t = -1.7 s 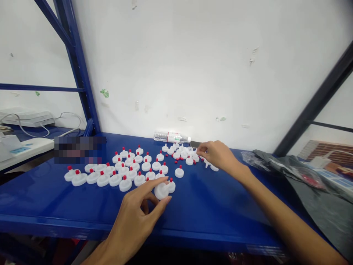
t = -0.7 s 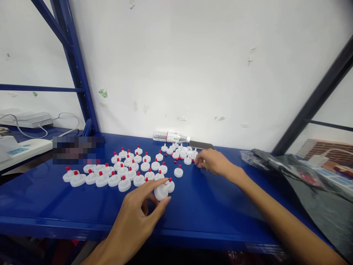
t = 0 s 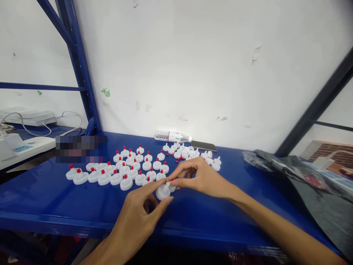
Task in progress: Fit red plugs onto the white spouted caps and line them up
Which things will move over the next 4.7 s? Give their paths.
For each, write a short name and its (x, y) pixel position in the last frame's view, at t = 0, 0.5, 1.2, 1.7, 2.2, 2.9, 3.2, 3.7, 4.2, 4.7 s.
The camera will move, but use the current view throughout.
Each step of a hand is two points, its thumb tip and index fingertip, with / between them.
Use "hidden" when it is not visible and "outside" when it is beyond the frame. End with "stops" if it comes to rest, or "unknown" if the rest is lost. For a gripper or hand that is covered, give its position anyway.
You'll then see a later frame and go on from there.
white spouted cap: (163, 191) (163, 194) (182, 184) stops
white spouted cap: hidden hidden hidden hidden (170, 145) (161, 185) (162, 184) (162, 184) (161, 184) (172, 157)
small red plug: (168, 180) (167, 187) (184, 177) stops
small red plug: hidden hidden hidden hidden hidden hidden hidden (175, 149) (160, 177) (172, 152)
left hand: (171, 195)/(169, 180) (172, 197)/(170, 181) (164, 191)/(162, 173) (160, 189)/(161, 174) (159, 188)/(161, 175) (163, 189)/(161, 174) (166, 188)/(161, 173) (165, 190)/(160, 174) (164, 187)/(159, 173) (156, 181)/(149, 161)
right hand: (171, 186)/(170, 182) (167, 192)/(165, 188) (181, 183)/(180, 173) (164, 145)/(166, 142) (165, 146)/(165, 143) (159, 186)/(155, 182) (176, 158)/(175, 157) (175, 150)/(173, 151) (164, 184)/(159, 179) (170, 154)/(169, 153)

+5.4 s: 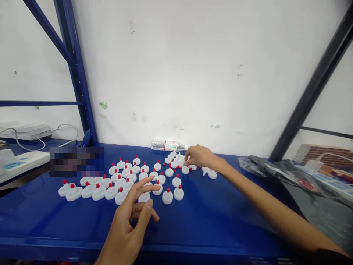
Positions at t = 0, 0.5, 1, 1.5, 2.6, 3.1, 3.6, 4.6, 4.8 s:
white spouted cap: (185, 169) (161, 187) (159, 196) (159, 196) (158, 195) (181, 175) stops
white spouted cap: hidden hidden hidden hidden hidden hidden (182, 162) (153, 192) (155, 192)
small red plug: hidden hidden hidden hidden (162, 184) (180, 170) stops
left hand: (153, 195)/(151, 178) (160, 200)/(155, 181) (162, 201)/(159, 185) (162, 203)/(159, 186) (158, 197)/(144, 173) (155, 192)/(147, 175) (154, 193)/(149, 179) (159, 196)/(153, 183) (159, 198)/(152, 183)
right hand: (185, 164)/(187, 161) (166, 181)/(166, 179) (192, 168)/(190, 167) (197, 167)/(192, 168) (163, 195)/(161, 187) (180, 178)/(180, 173) (181, 159)/(182, 160) (164, 159)/(164, 165) (177, 159)/(178, 160)

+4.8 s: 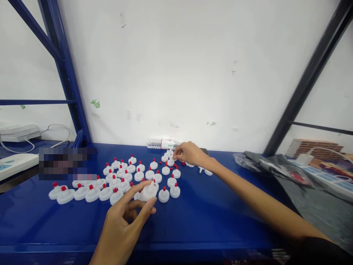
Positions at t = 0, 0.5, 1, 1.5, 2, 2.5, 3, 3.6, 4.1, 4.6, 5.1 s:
white spouted cap: (150, 191) (151, 191) (151, 191) (151, 191) (150, 192) (149, 191) (147, 191) (186, 172) (188, 185) stops
white spouted cap: hidden hidden hidden hidden hidden hidden hidden hidden hidden (169, 161) (162, 162)
small red plug: hidden hidden (172, 149) (154, 180) (147, 183) (146, 182) (144, 182) (186, 165) (189, 178) stops
left hand: (154, 197)/(147, 182) (155, 197)/(149, 182) (154, 197)/(148, 181) (155, 197)/(149, 181) (156, 196)/(150, 182) (154, 196)/(148, 182) (151, 192)/(141, 174) (146, 189)/(140, 172) (147, 191)/(143, 176) (147, 191)/(145, 179) (150, 191)/(143, 173)
right hand: (173, 157)/(174, 158) (176, 165)/(175, 166) (174, 152)/(172, 153) (155, 181)/(152, 186) (151, 189)/(148, 187) (153, 183)/(144, 184) (152, 183)/(142, 185) (189, 167)/(184, 172) (189, 186)/(187, 186) (172, 157)/(168, 154) (164, 156)/(162, 159)

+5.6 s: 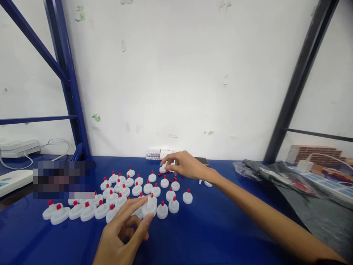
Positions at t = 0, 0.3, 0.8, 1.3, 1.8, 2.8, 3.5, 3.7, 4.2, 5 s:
white spouted cap: (149, 208) (149, 207) (148, 207) (148, 212) (183, 180) (183, 194) stops
white spouted cap: hidden hidden hidden hidden hidden (191, 175) (154, 211) (152, 209) (151, 209) (150, 212)
small red plug: hidden hidden (160, 172) (151, 202) (180, 174) (184, 187) stops
right hand: (164, 169)/(161, 167) (176, 179)/(176, 177) (163, 174)/(161, 175) (150, 210)/(149, 207) (181, 179)/(181, 181) (194, 170)/(193, 171) (156, 189)/(153, 191) (170, 166)/(169, 169) (174, 179)/(173, 181) (149, 210)/(146, 207)

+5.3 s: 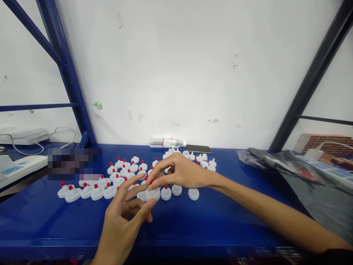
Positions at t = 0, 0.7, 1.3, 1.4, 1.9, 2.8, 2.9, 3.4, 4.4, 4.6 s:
white spouted cap: (153, 193) (184, 171) stops
white spouted cap: hidden hidden (187, 155) (187, 154) (144, 201) (149, 192) (149, 192) (151, 193) (158, 200) (165, 170)
small red plug: (151, 182) (184, 165) stops
small red plug: hidden hidden hidden hidden hidden hidden (185, 156) (161, 167) (159, 192) (163, 162)
left hand: (156, 193)/(142, 176) (149, 190)/(147, 178) (150, 192)/(149, 181) (150, 192)/(149, 182) (158, 200)/(155, 192) (155, 195)/(149, 176) (156, 196)/(152, 180) (156, 194)/(153, 181) (161, 201)/(150, 176) (153, 194)/(148, 176)
right hand: (151, 191)/(147, 188) (185, 173)/(183, 170) (187, 160)/(188, 158) (187, 157)/(188, 155) (151, 203)/(149, 198) (185, 162)/(186, 162) (185, 158)/(185, 159) (163, 171)/(163, 170) (158, 193)/(159, 195) (165, 167)/(167, 168)

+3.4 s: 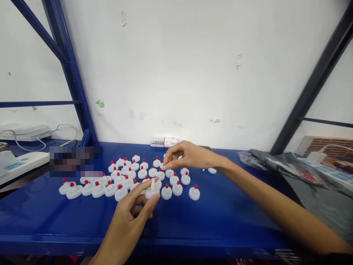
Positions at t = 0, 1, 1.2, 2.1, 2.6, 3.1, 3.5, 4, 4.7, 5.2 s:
white spouted cap: (152, 191) (160, 199) (167, 169) (177, 167) stops
white spouted cap: hidden hidden (209, 168) (209, 168) (208, 165) (200, 165) (165, 207) (165, 200) (172, 209) (173, 209)
small red plug: (163, 166) (161, 191) (165, 161) (178, 162) stops
left hand: (157, 193)/(155, 180) (163, 200)/(151, 175) (155, 193)/(149, 174) (151, 193)/(153, 182) (151, 194)/(153, 184) (164, 205)/(160, 179) (164, 210)/(167, 192) (162, 205)/(160, 182) (171, 212)/(169, 202) (171, 213)/(170, 203)
right hand: (165, 170)/(165, 169) (159, 192)/(160, 194) (167, 166)/(169, 167) (200, 153)/(200, 151) (203, 164)/(202, 163) (184, 165)/(179, 156) (171, 194)/(163, 187) (205, 159)/(204, 160) stops

